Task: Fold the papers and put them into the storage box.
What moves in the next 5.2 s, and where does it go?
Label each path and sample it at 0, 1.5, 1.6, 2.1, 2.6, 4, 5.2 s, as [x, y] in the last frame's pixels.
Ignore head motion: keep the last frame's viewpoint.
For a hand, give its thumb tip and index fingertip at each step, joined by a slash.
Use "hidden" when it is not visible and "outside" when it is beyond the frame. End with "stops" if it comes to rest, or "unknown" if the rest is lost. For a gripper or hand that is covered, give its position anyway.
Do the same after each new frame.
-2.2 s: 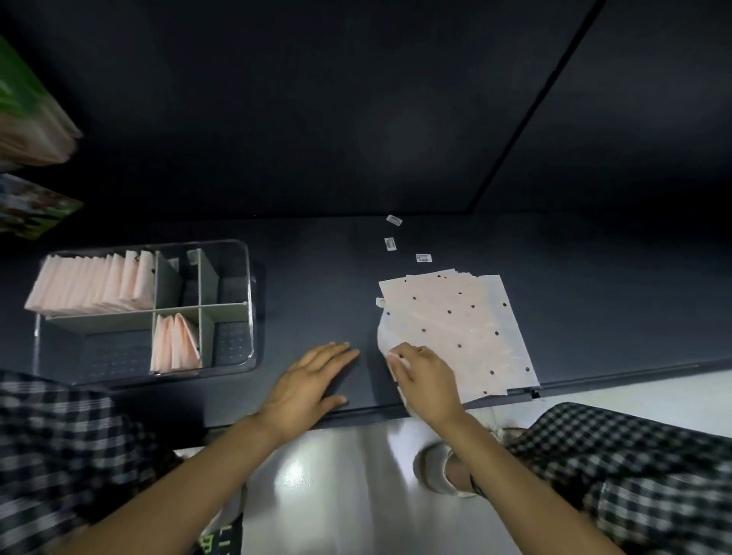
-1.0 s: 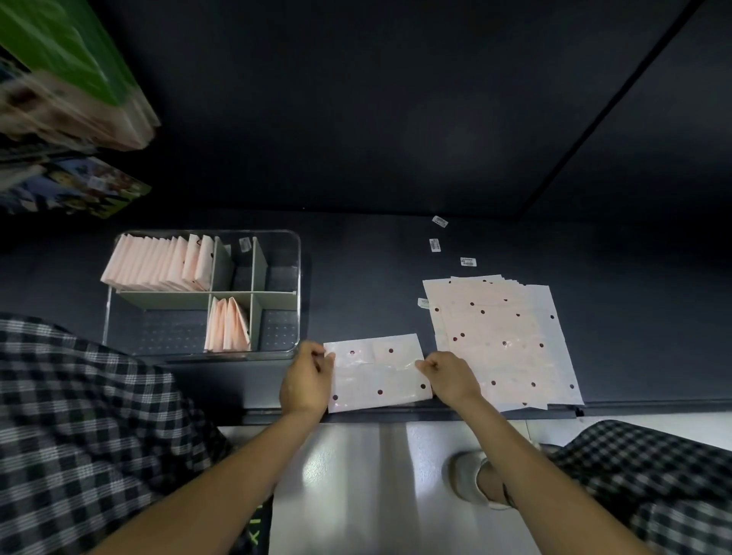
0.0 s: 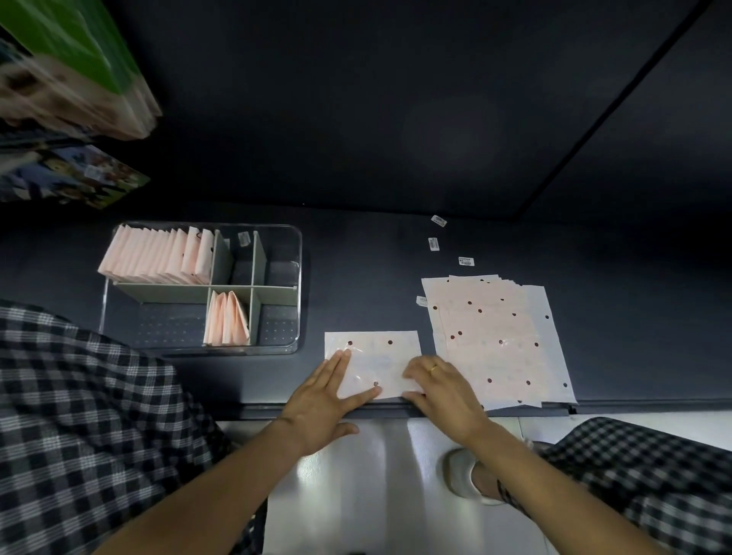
pale pink dotted bag: [373, 364] [373, 343] [372, 344] [373, 344] [367, 343] [381, 352] [340, 348]
left hand: [363, 420]/[380, 379] [375, 395]/[372, 346] [376, 394]/[374, 348] [375, 395]/[374, 349] [371, 391]/[366, 355] [393, 431]/[389, 369] [328, 353]/[327, 346]
right hand: [409, 397]/[411, 377] [418, 320]/[421, 316] [386, 340]/[383, 323] [406, 361]/[409, 326] [402, 373]/[404, 374] [392, 341]/[389, 336] [346, 347]/[357, 346]

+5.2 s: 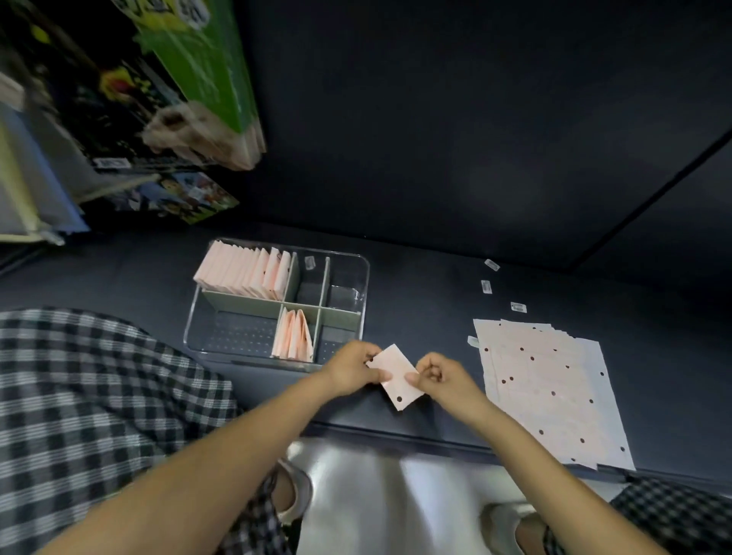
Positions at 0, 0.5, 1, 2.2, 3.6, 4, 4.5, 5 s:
pale pink dotted bag: [397, 377] [339, 330] [307, 331] hidden hidden hidden hidden hidden
pale pink dotted bag: [538, 391] [538, 391] [538, 391] [537, 390] [460, 410] [447, 401] [441, 395] [442, 395]
left hand: [384, 380]/[382, 372] [314, 336]/[307, 329] [298, 346]/[291, 335] [400, 398]/[409, 386] [426, 418]/[422, 414] [410, 382]/[405, 351] [425, 459]/[436, 409] [424, 467]/[431, 416]
right hand: [404, 376]/[416, 376] [347, 334]/[358, 339] [319, 330]/[320, 333] [526, 436]/[548, 419] [468, 439]/[465, 423] [478, 396]/[503, 410] [478, 384]/[486, 397] [433, 441]/[434, 413]

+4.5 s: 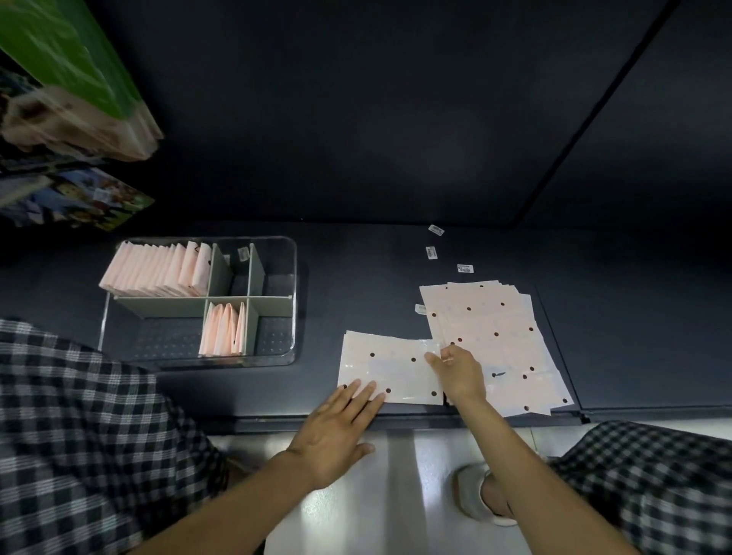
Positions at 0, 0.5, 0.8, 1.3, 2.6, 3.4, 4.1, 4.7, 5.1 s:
pale pink dotted bag: [390, 368] [389, 369] [388, 374] [389, 375] [388, 351] [387, 352] [392, 338] [371, 361] [370, 389]
left hand: [377, 436]/[383, 384] [377, 444]/[381, 391] [365, 440]/[373, 391] [356, 410]/[353, 386] [394, 398]/[389, 348] [392, 402]/[398, 357] [385, 335]/[396, 347] [355, 354]/[357, 353] [342, 340]/[359, 333]
right hand: [429, 352]/[439, 364] [384, 417]/[382, 387] [423, 430]/[421, 407] [444, 426]/[436, 411] [430, 329]/[434, 339] [434, 386]/[423, 358] [411, 301]/[401, 300] [385, 347]/[378, 343] [392, 346]/[385, 353]

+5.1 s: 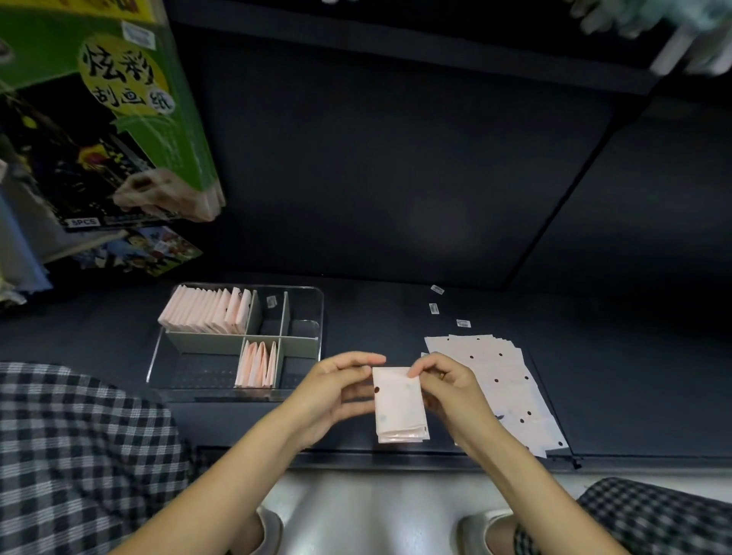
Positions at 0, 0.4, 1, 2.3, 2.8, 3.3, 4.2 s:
pale pink dotted bag: [399, 403] [382, 403] [331, 374] [268, 351] [268, 358] [273, 363] hidden
pale pink dotted bag: [492, 387] [492, 387] [492, 387] [492, 387] [492, 387] [486, 387] [409, 413]
left hand: [373, 367]/[388, 361] [375, 377]/[375, 383] [330, 386]/[325, 383] [261, 361]/[251, 369] [261, 366]/[254, 365] [355, 409]/[357, 400] [387, 442]/[400, 409]
right hand: [411, 376]/[409, 377] [405, 376]/[391, 375] [342, 376]/[340, 384] [275, 356]/[280, 360] [267, 356]/[280, 373] [463, 420]/[486, 400] [390, 422]/[392, 427]

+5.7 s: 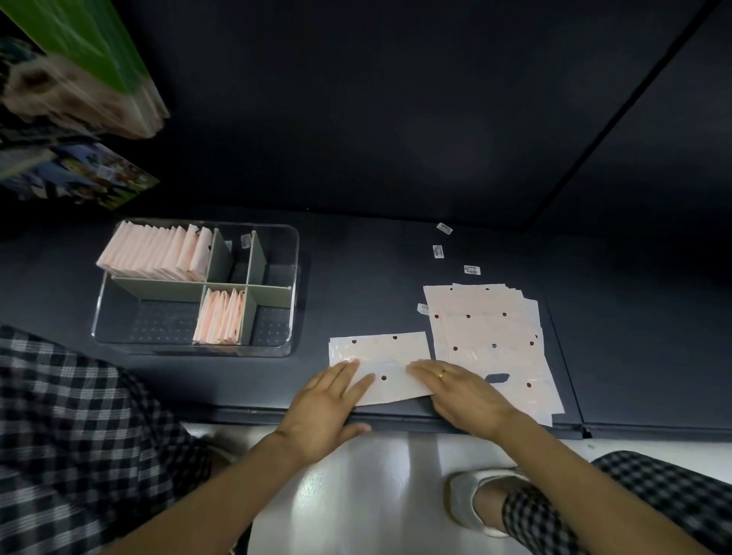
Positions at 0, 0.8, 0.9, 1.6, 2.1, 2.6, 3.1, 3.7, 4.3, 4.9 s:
pale pink dotted bag: [381, 368] [381, 348] [381, 348] [374, 353] [375, 346] [374, 346] [372, 353] [379, 382] [259, 307] hidden
left hand: [367, 442]/[367, 387] [385, 402]/[383, 352] [386, 402]/[385, 353] [367, 391]/[366, 376] [363, 366]/[356, 358] [392, 419]/[382, 368] [395, 411]/[389, 358] [353, 395]/[354, 361] [235, 331]/[238, 324] [234, 322]/[242, 315]
right hand: [440, 400]/[414, 371] [414, 342]/[424, 315] [407, 363]/[409, 338] [377, 385]/[378, 377] [386, 351]/[395, 358] [394, 327]/[393, 331] [373, 337]/[347, 337] [392, 376]/[395, 375] [273, 312]/[278, 313] [258, 320]/[254, 336]

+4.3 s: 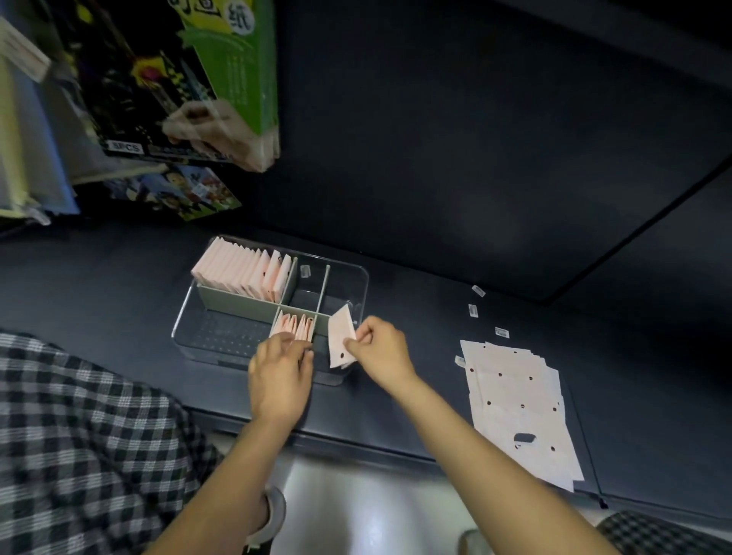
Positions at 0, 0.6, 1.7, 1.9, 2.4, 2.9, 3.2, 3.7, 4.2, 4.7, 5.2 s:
pale pink dotted bag: [341, 336] hidden [327, 345] stops
pale pink dotted bag: [517, 409] [517, 409] [515, 408] [485, 417] [451, 422] [442, 418] [437, 416] [441, 415] [437, 415] [440, 409] [441, 401]
left hand: [305, 355]/[305, 348] [307, 346]/[312, 340] [412, 438]/[412, 419] [443, 455]/[448, 411] [414, 399]/[411, 415] [436, 435]/[441, 418] [430, 486]/[431, 431] [427, 481]/[442, 430] [398, 457]/[391, 439] [426, 440]/[425, 403] [448, 429]/[443, 384]
right hand: [347, 343]/[358, 345] [323, 347]/[316, 361] [507, 444]/[498, 445] [465, 427]/[464, 437] [495, 432]/[487, 434] [485, 415]/[489, 427] [483, 411]/[484, 420] [437, 484]/[437, 451] [473, 483]/[477, 472] [485, 443]/[479, 443] [491, 404]/[481, 405]

